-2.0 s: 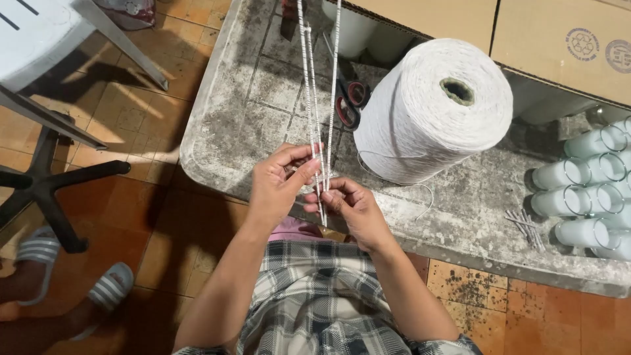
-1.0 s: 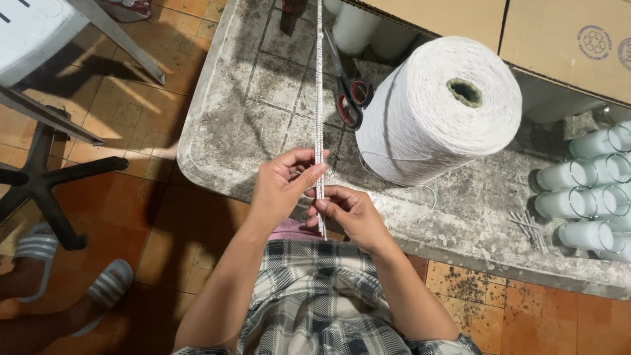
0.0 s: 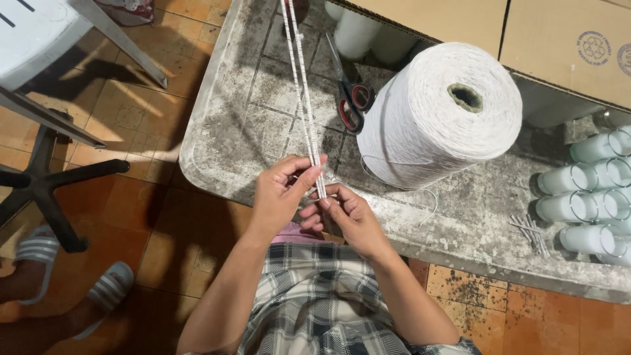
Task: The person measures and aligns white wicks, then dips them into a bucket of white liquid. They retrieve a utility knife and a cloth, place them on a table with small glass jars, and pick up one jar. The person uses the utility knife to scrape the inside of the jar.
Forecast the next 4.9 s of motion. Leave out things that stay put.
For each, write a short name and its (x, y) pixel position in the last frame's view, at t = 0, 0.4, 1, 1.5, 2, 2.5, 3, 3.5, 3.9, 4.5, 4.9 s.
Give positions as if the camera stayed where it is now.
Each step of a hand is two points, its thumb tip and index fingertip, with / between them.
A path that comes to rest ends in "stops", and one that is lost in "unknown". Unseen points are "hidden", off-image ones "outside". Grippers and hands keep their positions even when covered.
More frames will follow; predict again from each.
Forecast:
long white wick: (304, 89) (301, 89) (289, 92) (304, 94) (328, 98) (333, 64) (309, 60) (299, 82) (296, 86) (311, 96) (311, 88)
short white wick: (311, 123) (310, 128) (302, 126) (311, 123) (330, 132) (334, 125) (317, 127) (307, 128) (299, 122) (313, 132) (301, 131)
medium white wick: (301, 104) (305, 104) (290, 104) (304, 108) (310, 113) (283, 89) (282, 94) (303, 107) (299, 105) (311, 114) (295, 105)
left hand: (321, 170)/(322, 167) (331, 181)/(327, 171) (328, 175)/(328, 163) (332, 170)/(328, 152) (329, 157)/(331, 144) (310, 164)/(310, 137) (314, 167)/(309, 144) (324, 169)/(319, 154) (315, 161)/(313, 150) (322, 169)/(318, 159) (315, 167)/(310, 156)
right hand: (322, 199)/(311, 195) (324, 195)/(317, 191) (332, 192)/(322, 184) (325, 188)/(315, 180) (327, 182)/(315, 172) (335, 184)/(327, 171) (328, 188)/(325, 173) (321, 188)/(321, 174) (326, 182)/(321, 174) (311, 191)/(313, 186) (311, 189)/(311, 185)

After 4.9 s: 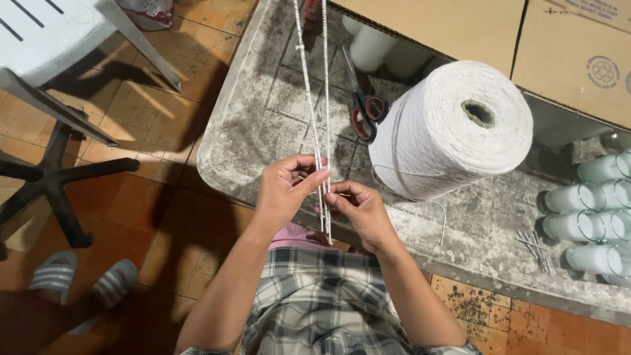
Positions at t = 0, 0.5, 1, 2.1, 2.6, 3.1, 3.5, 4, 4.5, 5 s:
long white wick: (327, 99) (331, 102) (340, 106) (363, 96) (368, 104) (360, 106) (360, 111) (324, 100) (325, 97) (336, 94)
short white wick: (315, 138) (323, 136) (336, 130) (359, 131) (360, 133) (333, 128) (315, 125) (313, 124) (318, 117) (310, 119)
medium white wick: (312, 113) (314, 117) (322, 117) (358, 121) (336, 116) (329, 114) (311, 111) (310, 114) (306, 112) (307, 109)
left hand: (328, 173)/(323, 163) (330, 173)/(322, 167) (338, 175)/(332, 163) (363, 188)/(352, 187) (348, 173)/(347, 160) (346, 176)/(342, 159) (326, 160)/(321, 142) (326, 163)/(316, 148) (323, 163)/(318, 144) (331, 168)/(328, 149)
right hand: (322, 194)/(322, 191) (321, 205)/(325, 197) (330, 198)/(331, 190) (343, 203)/(341, 200) (339, 206)/(336, 195) (345, 198)/(337, 190) (344, 195)/(338, 186) (329, 198)/(329, 192) (329, 199)/(330, 198) (341, 191)/(334, 192)

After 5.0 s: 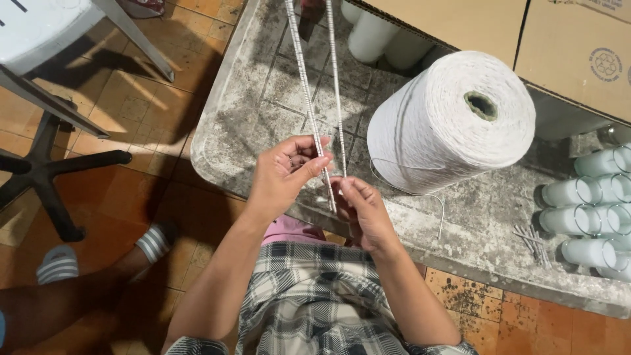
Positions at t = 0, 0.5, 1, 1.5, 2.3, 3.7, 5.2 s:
long white wick: (336, 84) (315, 82) (320, 82) (335, 88) (330, 90) outside outside
short white wick: (311, 108) (311, 106) (322, 102) (289, 104) (289, 111) hidden hidden
medium white wick: (308, 99) (309, 96) (276, 98) (281, 99) (272, 107) (608, 73) outside
left hand: (332, 160)/(328, 140) (325, 159)/(317, 142) (294, 133)/(296, 123) (307, 137)/(306, 145) (300, 134)/(300, 141) (538, 179)/(520, 202) outside
right hand: (340, 184)/(333, 185) (320, 193)/(322, 189) (328, 187)/(327, 189) (326, 189)/(321, 189) (323, 197)/(320, 197) outside/(628, 201) outside

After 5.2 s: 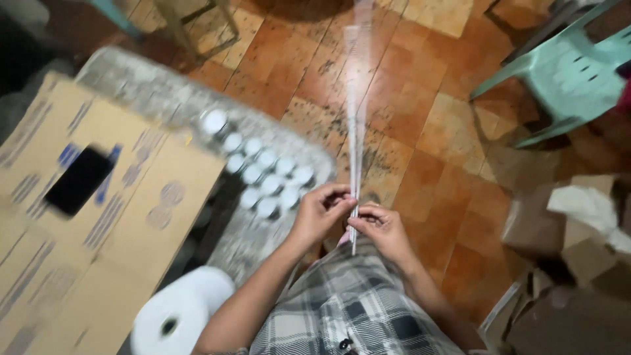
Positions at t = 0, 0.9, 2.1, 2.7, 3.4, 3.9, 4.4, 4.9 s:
long white wick: (359, 118) outside outside outside outside outside outside outside
medium white wick: (353, 138) outside outside outside outside outside outside outside
left hand: (354, 202)/(351, 189) outside outside outside outside outside outside outside
right hand: (348, 221)/(351, 213) outside outside outside outside outside outside outside

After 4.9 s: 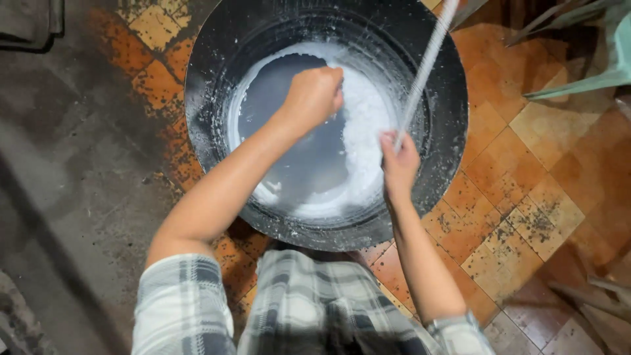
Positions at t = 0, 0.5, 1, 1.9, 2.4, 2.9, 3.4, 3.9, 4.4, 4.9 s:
long white wick: (422, 79) (404, 71) (501, 86) (423, 70) (434, 81) (437, 111) (535, 151) (540, 163) (520, 160) (468, 140)
short white wick: (321, 121) (374, 128) (391, 129) (262, 101) (319, 116) (304, 136) (423, 157) (444, 185) (445, 186) (446, 177)
medium white wick: (416, 94) (401, 84) (487, 97) (416, 96) (422, 119) (428, 136) (522, 168) (529, 174) (509, 173) (455, 162)
left hand: (333, 91)/(332, 90) (366, 136)/(366, 133) (338, 143)/(339, 141) (254, 128)/(254, 129) (303, 134)/(296, 129) (288, 167)/(277, 165) (395, 200)/(392, 196) (426, 214)/(427, 212) (428, 219)/(423, 215) (432, 216)/(431, 210)
right hand: (383, 139)/(387, 135) (366, 133)/(370, 134) (433, 122)/(428, 124) (395, 175)/(388, 167) (401, 177)/(393, 169) (410, 190)/(400, 181) (491, 203)/(480, 190) (501, 212)/(491, 201) (490, 210)/(478, 200) (443, 200)/(431, 190)

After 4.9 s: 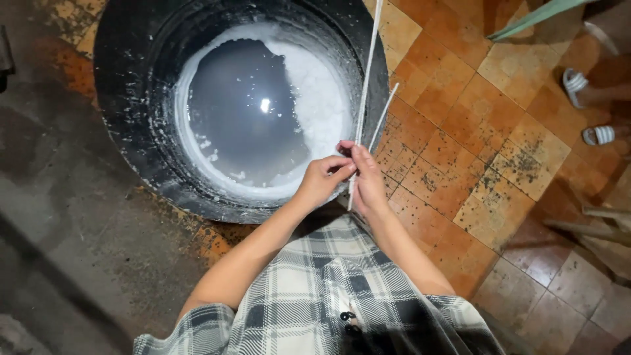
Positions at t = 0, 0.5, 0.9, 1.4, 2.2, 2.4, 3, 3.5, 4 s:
long white wick: (367, 84) (335, 82) (282, 73) (287, 56) (328, 53) (380, 52) (333, 43) (341, 40) (364, 67)
medium white wick: (362, 108) (235, 89) (214, 93) (234, 91) (268, 113) (292, 112) (220, 83) (248, 115) (241, 125)
left hand: (353, 166)/(354, 161) (259, 144)/(261, 143) (221, 136)/(224, 137) (232, 118)/(235, 117) (240, 126)/(241, 115) (241, 134)/(241, 129) (205, 119)/(205, 121) (248, 139)/(248, 136) (233, 145)/(229, 147)
right hand: (357, 148)/(346, 141) (318, 146)/(306, 144) (289, 165)/(282, 173) (288, 156)/(281, 165) (288, 102)/(288, 108) (330, 93)/(326, 91) (308, 127)/(299, 129) (303, 150)/(295, 146) (327, 161)/(316, 156)

